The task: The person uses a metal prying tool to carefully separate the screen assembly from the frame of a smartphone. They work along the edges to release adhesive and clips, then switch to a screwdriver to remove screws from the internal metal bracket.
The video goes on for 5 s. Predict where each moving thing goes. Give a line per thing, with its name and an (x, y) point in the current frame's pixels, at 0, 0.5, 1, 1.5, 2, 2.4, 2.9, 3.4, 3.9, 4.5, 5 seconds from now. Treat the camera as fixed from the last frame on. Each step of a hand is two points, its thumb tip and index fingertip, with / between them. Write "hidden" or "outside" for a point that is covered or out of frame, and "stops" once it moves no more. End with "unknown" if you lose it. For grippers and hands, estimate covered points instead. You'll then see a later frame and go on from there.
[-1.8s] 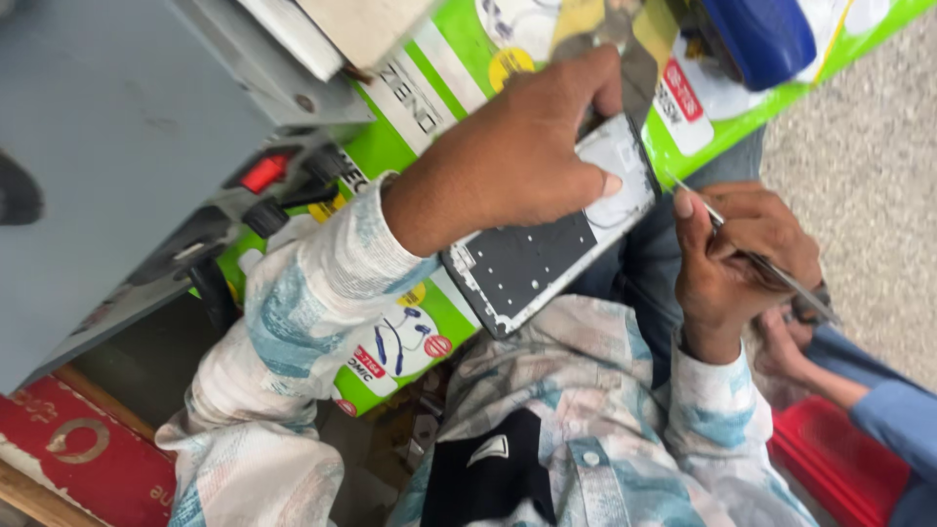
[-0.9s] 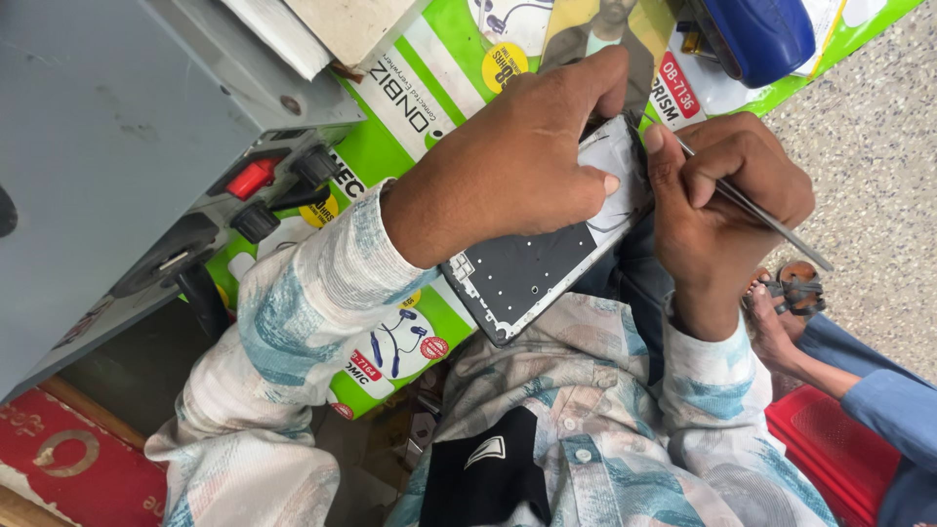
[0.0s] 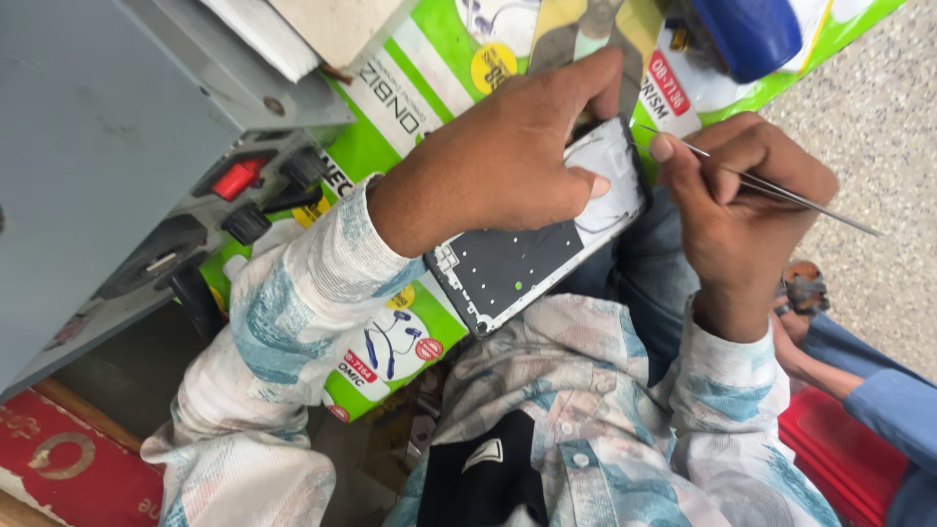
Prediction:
opened smartphone frame: (537, 237) (532, 230) (529, 231) (526, 228) (584, 175) (641, 122) (651, 117) hidden hidden hidden (662, 112)
metal tweezers: (761, 181) (768, 183) (774, 180) (783, 194) (758, 186) (722, 219) (750, 188) (740, 203) (704, 231) (658, 273) (623, 299)
left hand: (600, 175)/(593, 107) (595, 179)/(599, 111) (593, 185)/(594, 122) (598, 173)/(603, 96) (599, 134)/outside (613, 149)/(676, 16) (606, 141)/(676, 13) (647, 156)/(712, 63) (647, 163)/(716, 68) (636, 158)/(724, 26) (624, 153)/outside
right hand: (672, 144)/(721, 198) (650, 129)/(709, 183) (663, 157)/(730, 206) (664, 174)/(737, 220) (664, 117)/(714, 185) (664, 150)/(696, 209) (700, 151)/(736, 157) (685, 137)/(716, 165) (665, 155)/(694, 181) (635, 187)/(662, 218) (594, 224)/(624, 251)

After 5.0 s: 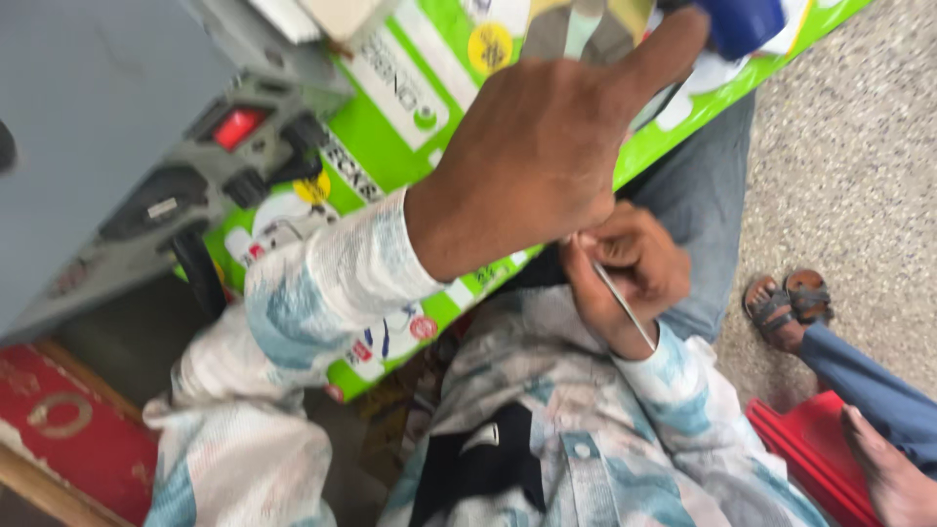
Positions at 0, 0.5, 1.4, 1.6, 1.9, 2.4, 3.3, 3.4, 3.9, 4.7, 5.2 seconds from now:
opened smartphone frame: (653, 105) (644, 101) (622, 104) (633, 95) (635, 90) (642, 95) (656, 111) (660, 106) (668, 109) (658, 104) (629, 103)
metal tweezers: (615, 293) (613, 281) (586, 282) (645, 241) (648, 238) (656, 245) (712, 213) (728, 200) (700, 211) (808, 234) hidden
left hand: (617, 147)/outside (600, 127)/outside (612, 110)/(658, 37) (610, 110)/(658, 28) (625, 128)/(668, 15) (605, 119)/outside (628, 130)/outside (630, 131)/outside (643, 123)/(705, 33) (636, 115)/(698, 16) (628, 106)/outside
right hand: (589, 219)/(617, 246) (583, 223)/(605, 248) (567, 216)/(589, 245) (593, 188)/(617, 224) (594, 198)/(619, 227) (627, 166)/(653, 204) (666, 146)/(692, 181) (687, 136)/(706, 178) (653, 154)/(679, 186) (793, 201)/(781, 205) outside

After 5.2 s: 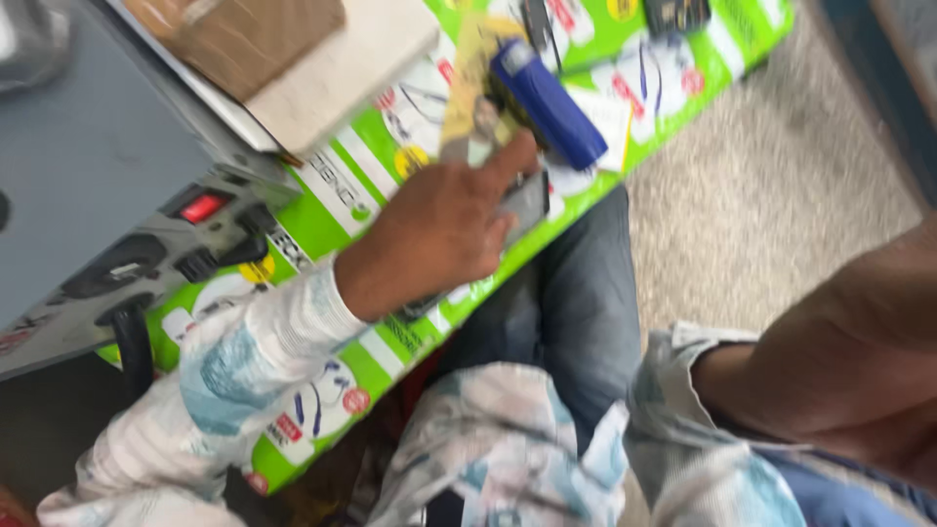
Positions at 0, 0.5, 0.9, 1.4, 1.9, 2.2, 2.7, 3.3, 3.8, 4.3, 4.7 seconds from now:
opened smartphone frame: (515, 217) (511, 330) (524, 219) (472, 245) (475, 253) (470, 263) (476, 218) (469, 204) (475, 213) stops
metal tweezers: hidden hidden hidden (794, 201) (604, 266) (603, 266) (612, 264) (621, 264) (587, 298) (583, 306) (586, 307)
left hand: (517, 219)/(534, 144) (509, 342)/(522, 260) (516, 230)/(537, 153) (498, 216)/(509, 146) (506, 216)/(508, 130) (501, 219)/(503, 142) (472, 161)/(448, 92) (428, 130)/(423, 99) (431, 138)/(426, 110) stops
right hand: (854, 289)/(829, 270) outside outside (813, 228)/(755, 165) (598, 248)/(597, 238) (572, 239)/(586, 229) (567, 239)/(580, 218) (573, 248)/(582, 230) (549, 271)/(569, 277) stops

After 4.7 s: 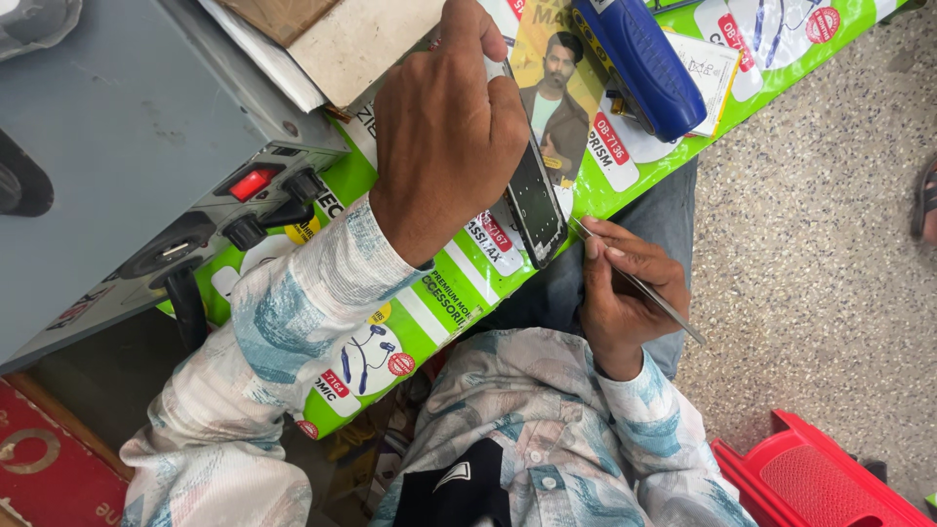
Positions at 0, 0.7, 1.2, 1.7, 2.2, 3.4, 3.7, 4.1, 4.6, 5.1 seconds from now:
opened smartphone frame: (530, 170) (530, 177) (531, 182) (535, 180) (532, 185) (529, 201) (532, 199) (530, 194) stops
metal tweezers: (638, 281) (637, 269) (642, 258) (645, 256) (646, 244) (611, 176) (628, 174) (668, 250) (642, 293) (638, 289)
left hand: (485, 74)/(483, 38) (498, 83)/(474, 32) (497, 83)/(474, 41) (505, 84)/(472, 52) (499, 86)/(466, 57) (499, 96)/(466, 59) (499, 94)/(463, 56) (497, 91)/(456, 58) (494, 92)/(468, 57) (493, 96)/(471, 58)
right hand: (594, 242)/(620, 252) (582, 220)/(601, 233) (582, 222)/(602, 229) (581, 215)/(600, 224) (577, 200)/(595, 206) (560, 162)/(575, 166) (554, 150)/(574, 155) (617, 215)/(632, 211) (598, 256)/(628, 272) (596, 257)/(627, 276)

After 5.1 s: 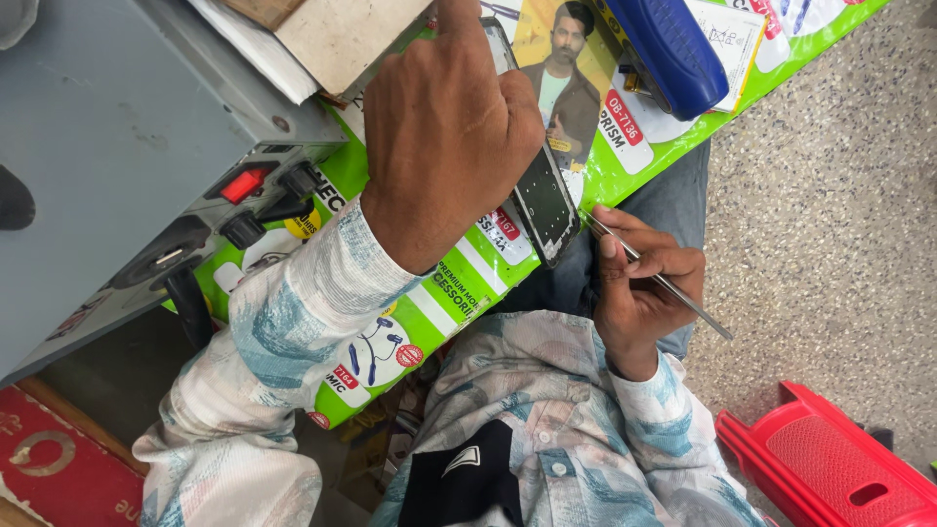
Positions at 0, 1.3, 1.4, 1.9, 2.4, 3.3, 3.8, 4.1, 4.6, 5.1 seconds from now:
opened smartphone frame: (537, 173) (533, 187) (530, 183) (528, 191) (530, 190) (542, 225) (543, 228) stops
metal tweezers: (656, 275) (630, 212) (631, 205) (618, 205) (622, 194) (693, 284) (675, 274) (675, 275) (657, 289) (660, 289)
left hand: (494, 66)/(467, 22) (490, 58)/(463, 41) (489, 58)/(461, 48) (493, 63)/(465, 40) (494, 60)/(469, 38) (532, 115)/(542, 87) (530, 113)/(535, 94) (521, 111)/(519, 114) stops
right hand: (610, 241)/(643, 262) (573, 167)/(597, 187) (572, 165)/(599, 170) (550, 140)/(570, 158) (549, 138)/(565, 146) (648, 255)/(685, 255) (614, 251)/(649, 253) (616, 249)/(650, 253) (607, 252)/(635, 263) (609, 253)/(635, 263)

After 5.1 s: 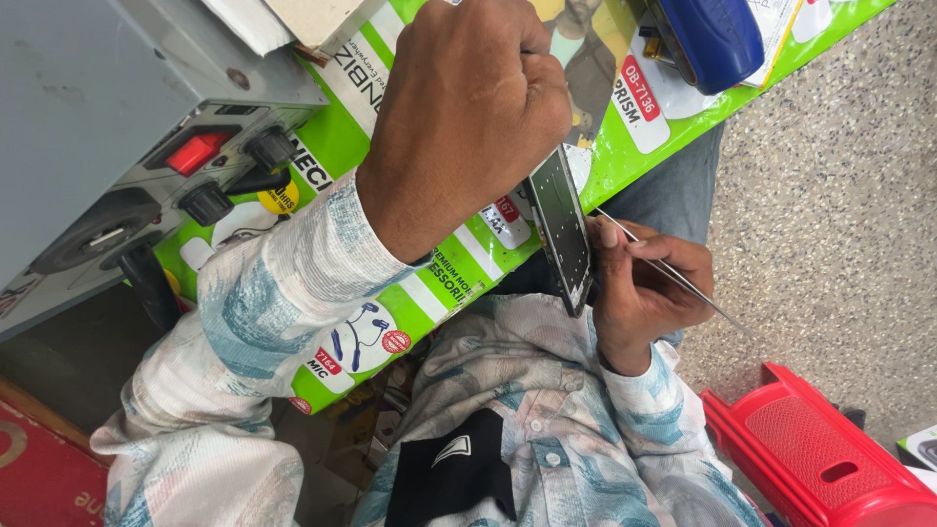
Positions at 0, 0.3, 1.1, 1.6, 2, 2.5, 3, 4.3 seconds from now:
opened smartphone frame: (553, 198) (554, 198) (551, 199) (543, 192) (542, 185) (566, 167) (639, 177) (588, 133)
metal tweezers: (668, 269) (666, 266) (665, 215) (663, 198) (670, 194) (781, 208) (830, 211) (690, 152)
left hand: (526, 55)/(524, 66) (535, 55)/(519, 73) (528, 62)/(506, 83) (521, 56)/(504, 66) (520, 50)/(503, 54) (589, 9)/outside (664, 98)/(728, 16) outside
right hand: (614, 229)/(642, 241) (611, 225)/(640, 237) (588, 177)/(623, 191) (582, 164)/(619, 178) (589, 159)/(625, 179) (729, 165)/(770, 176) (757, 119)/(852, 154) (634, 66)/(702, 115)

